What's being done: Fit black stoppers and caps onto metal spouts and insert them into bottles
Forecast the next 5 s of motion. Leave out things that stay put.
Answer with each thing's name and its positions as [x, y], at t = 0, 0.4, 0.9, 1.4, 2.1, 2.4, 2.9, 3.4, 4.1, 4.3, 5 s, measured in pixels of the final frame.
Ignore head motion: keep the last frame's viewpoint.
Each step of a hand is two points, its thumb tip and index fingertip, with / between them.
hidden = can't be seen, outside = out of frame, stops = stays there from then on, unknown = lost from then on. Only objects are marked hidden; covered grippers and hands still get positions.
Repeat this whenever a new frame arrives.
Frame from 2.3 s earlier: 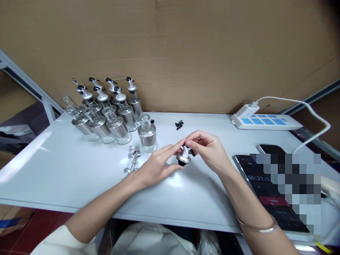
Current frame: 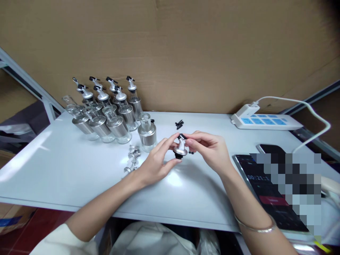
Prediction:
metal pour spout with black stopper: [181, 149] [180, 147] [180, 148] [184, 154] [185, 153] [192, 151] [192, 151] [194, 151] [185, 146] [186, 148] [184, 154]
black lever cap: [182, 137] [180, 135] [181, 137] [186, 141] [187, 141] [196, 138] [196, 139] [197, 138] [195, 131] [198, 134] [195, 146]
glass bottle with steel sleeve: [148, 134] [148, 134] [148, 134] [148, 134] [148, 134] [148, 134] [150, 135] [175, 161] [176, 167] [176, 167] [176, 170]
left hand: [180, 160]/[182, 132] [180, 160]/[178, 132] [184, 161]/[182, 132] [187, 167]/[188, 136] [186, 166]/[185, 138] [185, 168]/[184, 146] [156, 130]/[144, 111] [177, 155]/[183, 142] [179, 155]/[188, 145] [180, 156]/[191, 144] [182, 156]/[193, 150]
right hand: [184, 141]/[182, 138] [182, 142]/[180, 135] [186, 143]/[179, 140] [181, 147]/[183, 151] [180, 143]/[188, 151] [186, 139]/[194, 148] [184, 138]/[193, 147] [185, 137]/[194, 146] [180, 128]/[195, 143] [183, 132]/[196, 144] [182, 142]/[198, 154]

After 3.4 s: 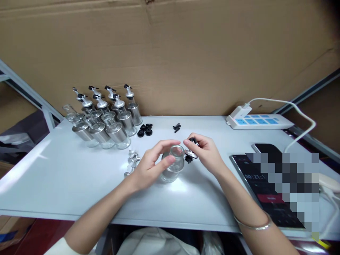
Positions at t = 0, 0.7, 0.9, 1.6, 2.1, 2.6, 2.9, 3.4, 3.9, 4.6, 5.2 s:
metal pour spout with black stopper: [191, 153] [181, 149] [182, 150] [181, 156] [179, 156] [178, 155] [179, 157] [181, 155] [181, 154] hidden [28, 124]
black lever cap: [193, 141] [190, 134] [192, 138] [190, 148] [186, 148] [182, 148] [183, 150] [182, 148] [183, 145] hidden [25, 117]
glass bottle with steel sleeve: [173, 164] [174, 169] [174, 169] [174, 172] [175, 172] [175, 173] [174, 173] [177, 172] [176, 171] [20, 156] [55, 140]
left hand: [174, 157]/[179, 145] [175, 157]/[185, 148] [176, 159]/[187, 146] [179, 159]/[190, 152] [177, 159]/[186, 158] [175, 163]/[184, 160] [178, 161]/[184, 160] [178, 160]/[187, 155] [183, 161]/[185, 145] [24, 132]/[29, 118] [48, 126]/[44, 124]
right hand: [182, 140]/[191, 149] [176, 132]/[190, 145] [178, 136]/[191, 146] [178, 146]/[193, 156] [178, 149]/[188, 155] [177, 151]/[187, 152] [175, 149]/[187, 156] [189, 180]/[175, 149] [176, 183]/[168, 152] [180, 148]/[177, 135] [179, 146]/[176, 135]

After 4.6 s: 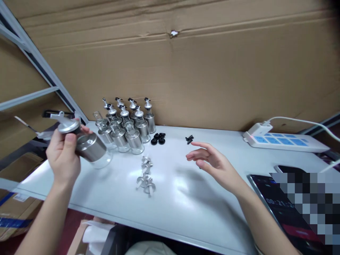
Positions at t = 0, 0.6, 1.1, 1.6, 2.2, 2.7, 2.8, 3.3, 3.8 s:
metal pour spout with black stopper: [68, 125] [73, 125] [78, 115] [89, 111] stops
black lever cap: [56, 114] [72, 119] [76, 109] [87, 106] stops
glass bottle with steel sleeve: [91, 147] [89, 140] [91, 130] [99, 126] stops
glass bottle with steel sleeve: [106, 136] [106, 136] [106, 136] [106, 137] [105, 155] [103, 155] [103, 155] [106, 147] [108, 138]
glass bottle with steel sleeve: [102, 126] [102, 126] [102, 126] [102, 126] [102, 134] [99, 138] [99, 138] [99, 138] [96, 135]
left hand: [77, 131]/[78, 121] [81, 127]/[78, 125] [89, 121]/[87, 111] [101, 119]/[98, 120] [99, 124]/[96, 120] [102, 164]/[88, 152] [102, 163]/[91, 152] [111, 152]/[82, 131] [111, 143]/[87, 126]
right hand: [194, 159]/[191, 146] [193, 156]/[190, 146] [190, 159]/[188, 149] [186, 164]/[183, 156] [185, 163]/[182, 156] [189, 160]/[184, 154] [188, 160]/[185, 154] [187, 161]/[185, 155] [175, 161]/[175, 155]

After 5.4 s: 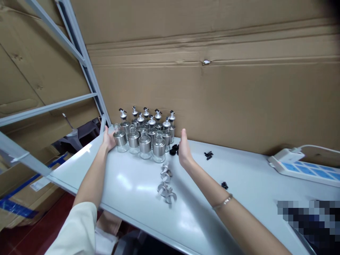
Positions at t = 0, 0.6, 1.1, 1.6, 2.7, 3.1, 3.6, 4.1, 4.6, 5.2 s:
glass bottle with steel sleeve: [121, 140] [121, 140] [121, 139] [121, 145] [154, 194] [169, 195] [169, 187] stops
metal pour spout: hidden hidden hidden hidden [172, 197] [188, 188] [213, 175] [211, 180] [206, 186] [207, 190]
left hand: [106, 123]/[121, 127] [119, 124]/[126, 130] [113, 123]/[119, 126] [116, 129]/[119, 133] [153, 185]/[157, 176] [170, 185]/[176, 176] outside/[226, 249] [210, 191]/[205, 186] [209, 186]/[205, 191] [206, 186]/[210, 196]

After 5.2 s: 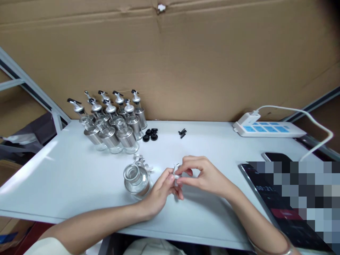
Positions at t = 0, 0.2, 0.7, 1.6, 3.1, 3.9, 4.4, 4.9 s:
small black spout cap: hidden hidden [195, 157] [196, 161] [180, 160] [181, 166] stops
right hand: [174, 179]/[175, 179] [177, 170]/[176, 170] [198, 159]/[194, 157] [197, 163]/[200, 160] [181, 161]/[178, 160] [181, 168]/[178, 166] [182, 165]/[175, 164] [182, 166]/[178, 166]

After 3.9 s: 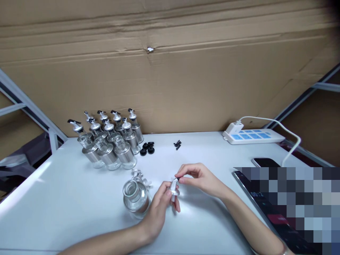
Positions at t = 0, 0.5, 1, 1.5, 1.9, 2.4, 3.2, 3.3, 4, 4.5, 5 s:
metal pour spout: [174, 190] [174, 190] [176, 190] [173, 188] [173, 187] [174, 188] [175, 186] [176, 183] [184, 165] [191, 159] [186, 160]
left hand: [169, 188]/[177, 193] [170, 188]/[179, 194] [171, 187]/[181, 190] [169, 186]/[179, 192] [168, 184]/[178, 190] [169, 186]/[179, 192] [176, 187]/[180, 192] [170, 181]/[175, 180] [155, 155]/[155, 145] [161, 158]/[166, 149] [166, 178]/[169, 170]
right hand: [178, 180]/[176, 179] [179, 178]/[172, 177] [179, 178]/[175, 179] [177, 180]/[174, 181] [175, 176]/[177, 179] [175, 176]/[179, 181] [174, 178]/[174, 179] [175, 175]/[176, 176] [189, 159]/[189, 159] [196, 151]/[196, 158] [190, 158]/[188, 159]

